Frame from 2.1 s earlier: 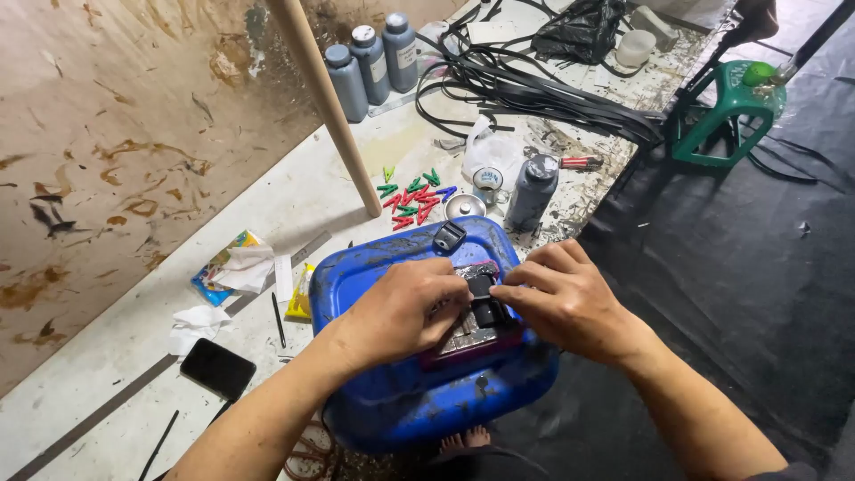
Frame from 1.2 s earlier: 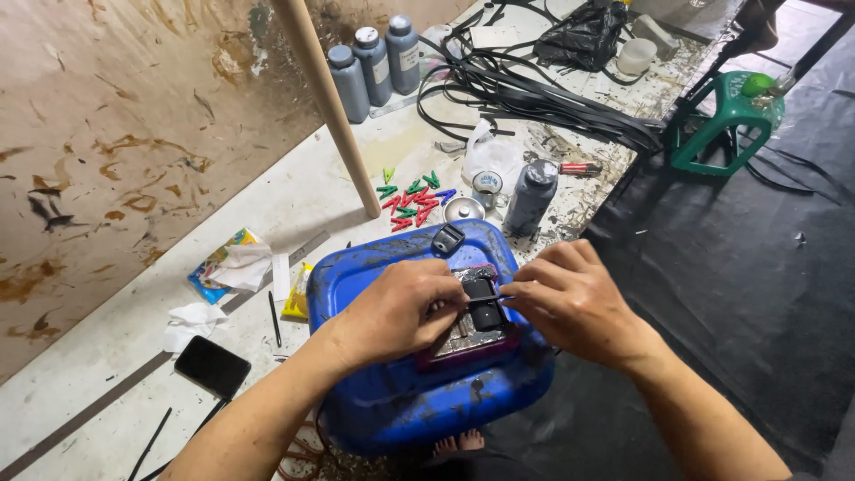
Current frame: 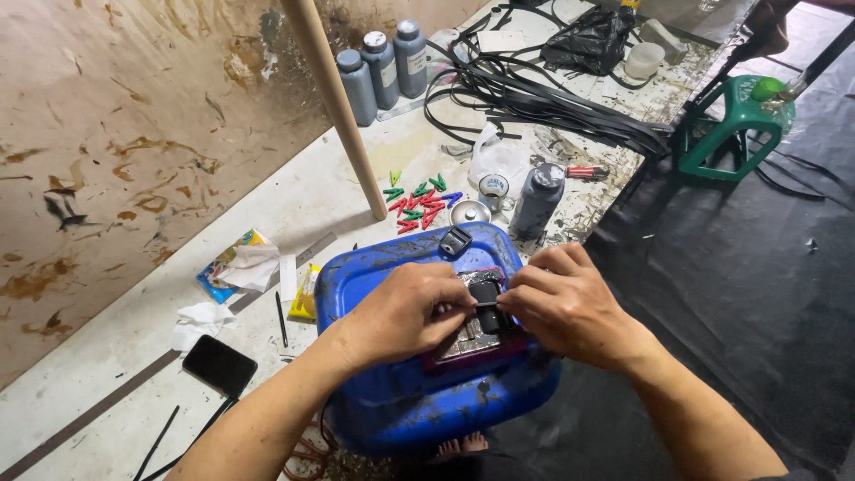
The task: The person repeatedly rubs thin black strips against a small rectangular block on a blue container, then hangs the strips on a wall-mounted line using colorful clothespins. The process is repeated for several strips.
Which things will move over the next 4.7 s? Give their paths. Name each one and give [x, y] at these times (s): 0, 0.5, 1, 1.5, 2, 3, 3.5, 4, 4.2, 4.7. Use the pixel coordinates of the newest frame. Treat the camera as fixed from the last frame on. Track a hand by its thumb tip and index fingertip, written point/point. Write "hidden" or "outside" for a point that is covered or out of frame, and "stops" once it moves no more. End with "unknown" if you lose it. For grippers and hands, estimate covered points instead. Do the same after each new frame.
right hand: [504, 299]/[510, 308] [502, 303]/[505, 308] [498, 297]/[506, 307] [498, 297]/[504, 307] [493, 296]/[499, 304] [495, 294]/[500, 300] [493, 295]/[495, 297] [494, 299]/[498, 300] [528, 292]/[530, 293] [518, 291]/[527, 296]

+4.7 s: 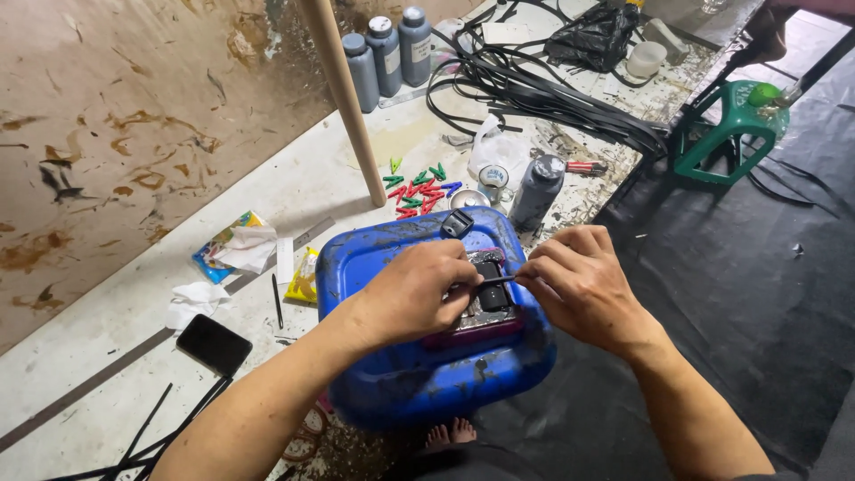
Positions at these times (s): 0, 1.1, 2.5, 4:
thin black strip: [498, 279] [533, 281] [577, 329] outside
left hand: [466, 290]/[472, 293] [501, 285]/[500, 287] [537, 329]/[516, 347] outside
right hand: [518, 273]/[526, 278] [558, 278]/[562, 279] [598, 330]/[607, 337] outside

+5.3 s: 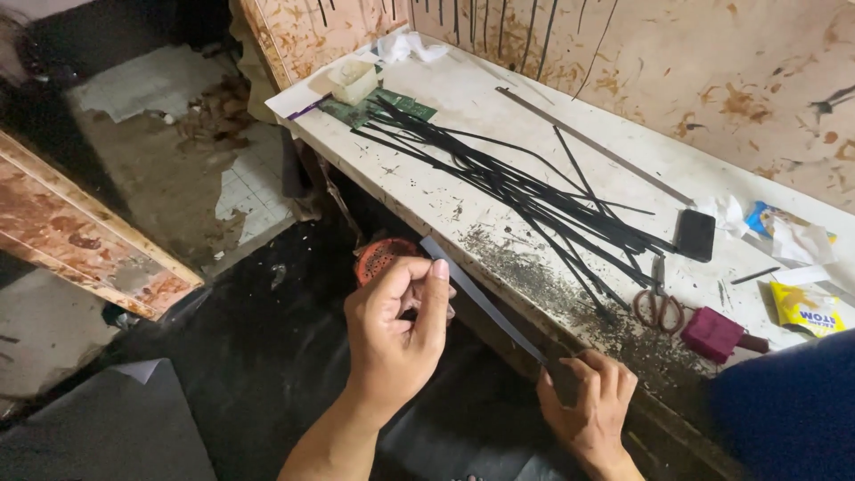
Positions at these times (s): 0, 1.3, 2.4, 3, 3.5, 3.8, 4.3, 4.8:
thin black strip: [514, 331] [510, 346] [337, 172] [306, 102] [290, 40] outside outside outside
left hand: [444, 273]/[444, 292] [401, 252]/[403, 269] [216, 172]/[220, 175] [234, 136]/[241, 141] [259, 94]/[265, 102] [241, 68]/[252, 80] [237, 45]/[241, 50] [255, 39]/[258, 43]
right hand: [546, 369]/[569, 360] [538, 367]/[550, 365] [386, 191]/[390, 190] [331, 120]/[336, 123] [305, 52]/[312, 58] outside/[294, 4] outside outside

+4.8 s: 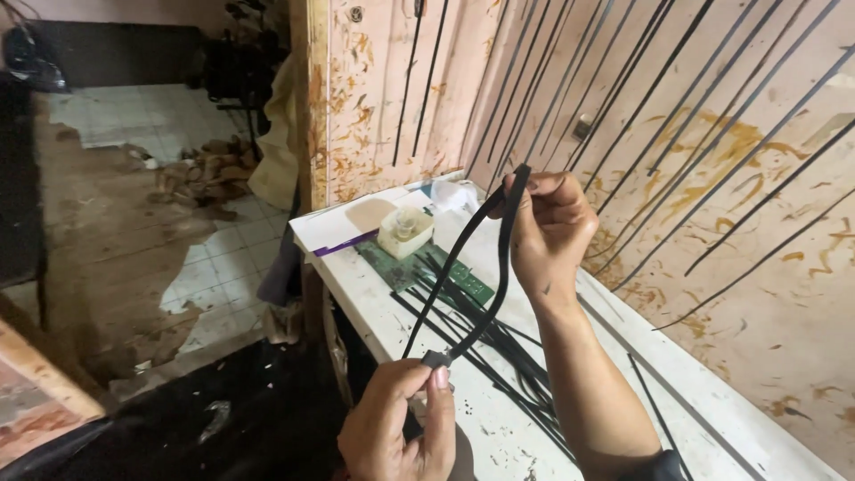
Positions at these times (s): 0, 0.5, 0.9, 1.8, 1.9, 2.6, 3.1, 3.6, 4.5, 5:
thin black strip: [520, 175] [629, 137] [802, 103] outside outside outside outside outside outside outside
left hand: [437, 371]/[438, 376] [493, 370]/[494, 374] [571, 371]/[571, 366] outside/[691, 1] outside outside outside outside outside outside
right hand: [511, 182]/[525, 195] [600, 147]/[612, 163] [747, 108]/[742, 139] outside outside outside [722, 181]/[734, 191] unknown

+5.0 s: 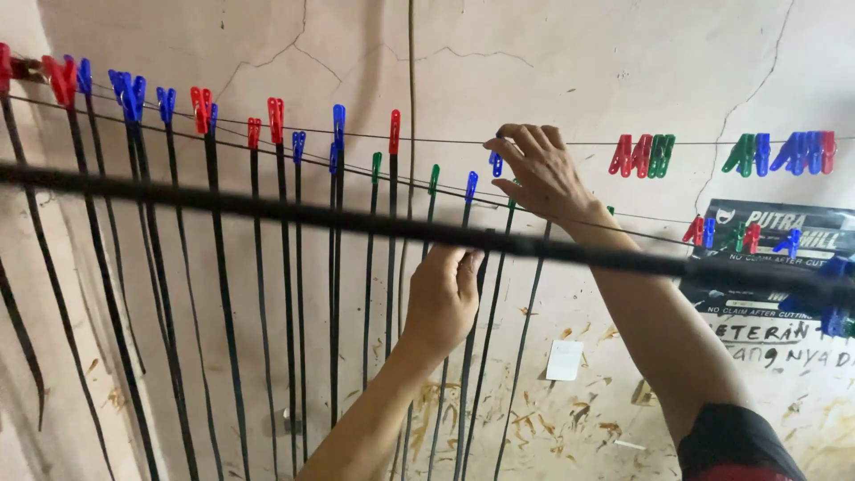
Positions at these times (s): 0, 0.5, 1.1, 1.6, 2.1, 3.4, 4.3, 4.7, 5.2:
thin black strip: [462, 401] [461, 353] [452, 343] [449, 320] [444, 313] [442, 312] [417, 373] stops
blue clothespin: [497, 160] [495, 143] [491, 131] [463, 137] [458, 146] [457, 146] [443, 142] stops
left hand: [477, 252]/[480, 249] [478, 214]/[476, 217] [460, 202]/[466, 212] [457, 184]/[460, 189] [444, 181]/[454, 185] [442, 190]/[453, 186] [455, 260]/[441, 240] [526, 322]/[517, 289] [498, 446]/[519, 433]
right hand: [496, 183]/[490, 145] [490, 132]/[484, 121] [482, 146]/[486, 125] [462, 115]/[459, 115] [454, 119]/[454, 122] [451, 122]/[451, 123] [460, 132]/[460, 122] [447, 218]/[442, 204] [465, 366]/[452, 349]

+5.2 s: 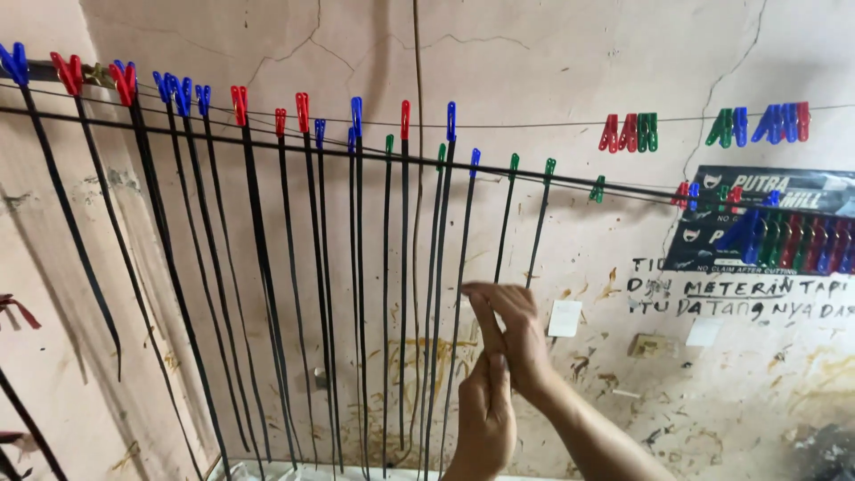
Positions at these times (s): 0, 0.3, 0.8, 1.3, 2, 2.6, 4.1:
left hand: [502, 359]/[519, 352] [490, 419]/[514, 464] outside outside outside outside outside
right hand: [475, 301]/[465, 289] [486, 386]/[470, 380] [502, 480]/[488, 477] outside outside outside outside

